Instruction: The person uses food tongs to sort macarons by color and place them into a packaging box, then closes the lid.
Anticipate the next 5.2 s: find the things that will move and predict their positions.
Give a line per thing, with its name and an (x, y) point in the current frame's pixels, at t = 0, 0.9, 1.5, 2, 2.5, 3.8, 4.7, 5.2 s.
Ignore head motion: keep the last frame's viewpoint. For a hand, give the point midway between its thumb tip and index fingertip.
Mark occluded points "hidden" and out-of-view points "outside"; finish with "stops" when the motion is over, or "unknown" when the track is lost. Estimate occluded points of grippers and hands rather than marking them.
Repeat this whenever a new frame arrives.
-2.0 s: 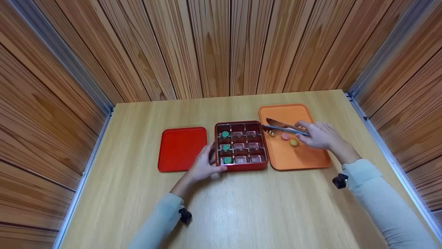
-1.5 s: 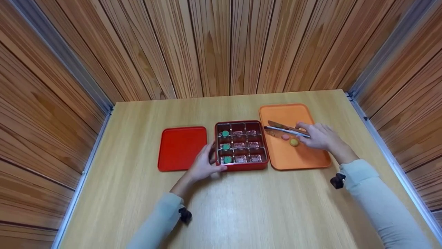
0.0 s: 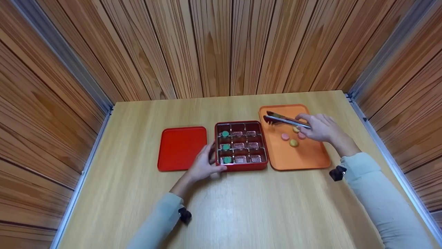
metal food tongs: (286, 120) (273, 119) (259, 122) (252, 124) (251, 126) (264, 120) (286, 121) (300, 124)
yellow macaron: (273, 116) (262, 115) (248, 118) (241, 121) (241, 123) (238, 133) stops
right hand: (299, 125) (287, 123) (272, 126) (265, 127) (264, 129) (277, 125) (300, 128) (313, 130)

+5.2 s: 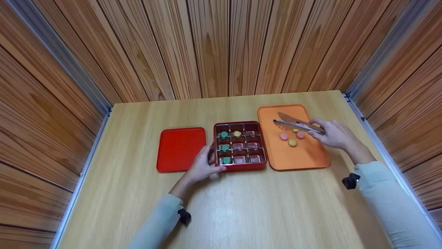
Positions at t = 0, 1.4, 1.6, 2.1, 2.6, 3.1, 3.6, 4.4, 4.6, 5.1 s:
metal food tongs: (298, 124) (308, 129) (308, 129) (308, 129) (308, 127) (302, 126) (292, 124) (276, 124) (272, 126) (262, 131)
yellow macaron: (296, 130) (296, 130) (296, 130) (295, 129) (295, 127) (288, 125) (278, 125) hidden hidden hidden
right hand: (311, 130) (320, 135) (319, 136) (319, 137) (318, 134) (313, 133) (304, 130) (291, 130) (286, 131) (276, 135)

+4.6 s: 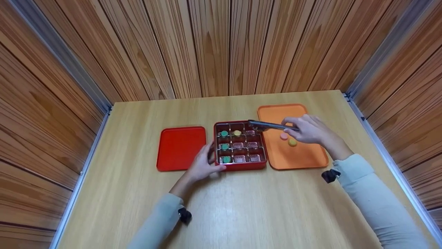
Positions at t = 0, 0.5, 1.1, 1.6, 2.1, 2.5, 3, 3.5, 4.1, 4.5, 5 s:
metal food tongs: (272, 125) (262, 130) (253, 135) (253, 137) (254, 137) (257, 135) (265, 133) (272, 132) (286, 132) (293, 134) (302, 138)
right hand: (286, 131) (277, 134) (268, 137) (267, 138) (267, 138) (271, 139) (279, 138) (286, 137) (298, 136) (306, 139) (314, 143)

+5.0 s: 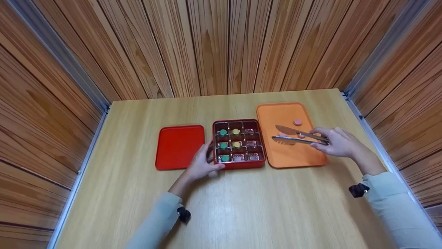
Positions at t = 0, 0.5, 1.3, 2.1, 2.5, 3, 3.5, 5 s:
metal food tongs: (300, 137) (308, 138) (310, 137) (310, 138) (310, 132) (307, 128) (299, 126) (263, 139)
yellow macaron: (291, 141) (291, 141) (291, 141) (293, 139) (294, 132) (290, 129) (282, 127) hidden
right hand: (313, 141) (321, 143) (322, 145) (322, 145) (322, 139) (319, 135) (311, 133) (279, 143)

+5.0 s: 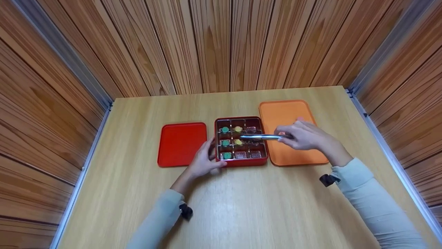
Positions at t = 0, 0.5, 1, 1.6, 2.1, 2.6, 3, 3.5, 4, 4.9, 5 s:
metal food tongs: (265, 137) (259, 144) (258, 146) (260, 143) (269, 132) (281, 128) (293, 126) (301, 128) (301, 130) (301, 125) (302, 125)
right hand: (281, 140) (274, 146) (273, 147) (274, 146) (284, 137) (295, 134) (305, 131) (314, 134) (313, 137) (314, 133) (313, 132)

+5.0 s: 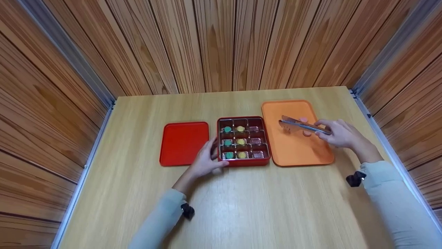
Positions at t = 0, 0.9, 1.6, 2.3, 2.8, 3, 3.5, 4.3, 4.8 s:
metal food tongs: (305, 125) (289, 119) (275, 120) (271, 123) (273, 122) (275, 121) (286, 120) (304, 116) (312, 116)
pink macaron: (288, 125) (274, 116) (260, 117) (256, 121) (255, 128) stops
right hand: (316, 132) (302, 126) (288, 126) (284, 128) (286, 127) (289, 126) (300, 126) (319, 124) (325, 124)

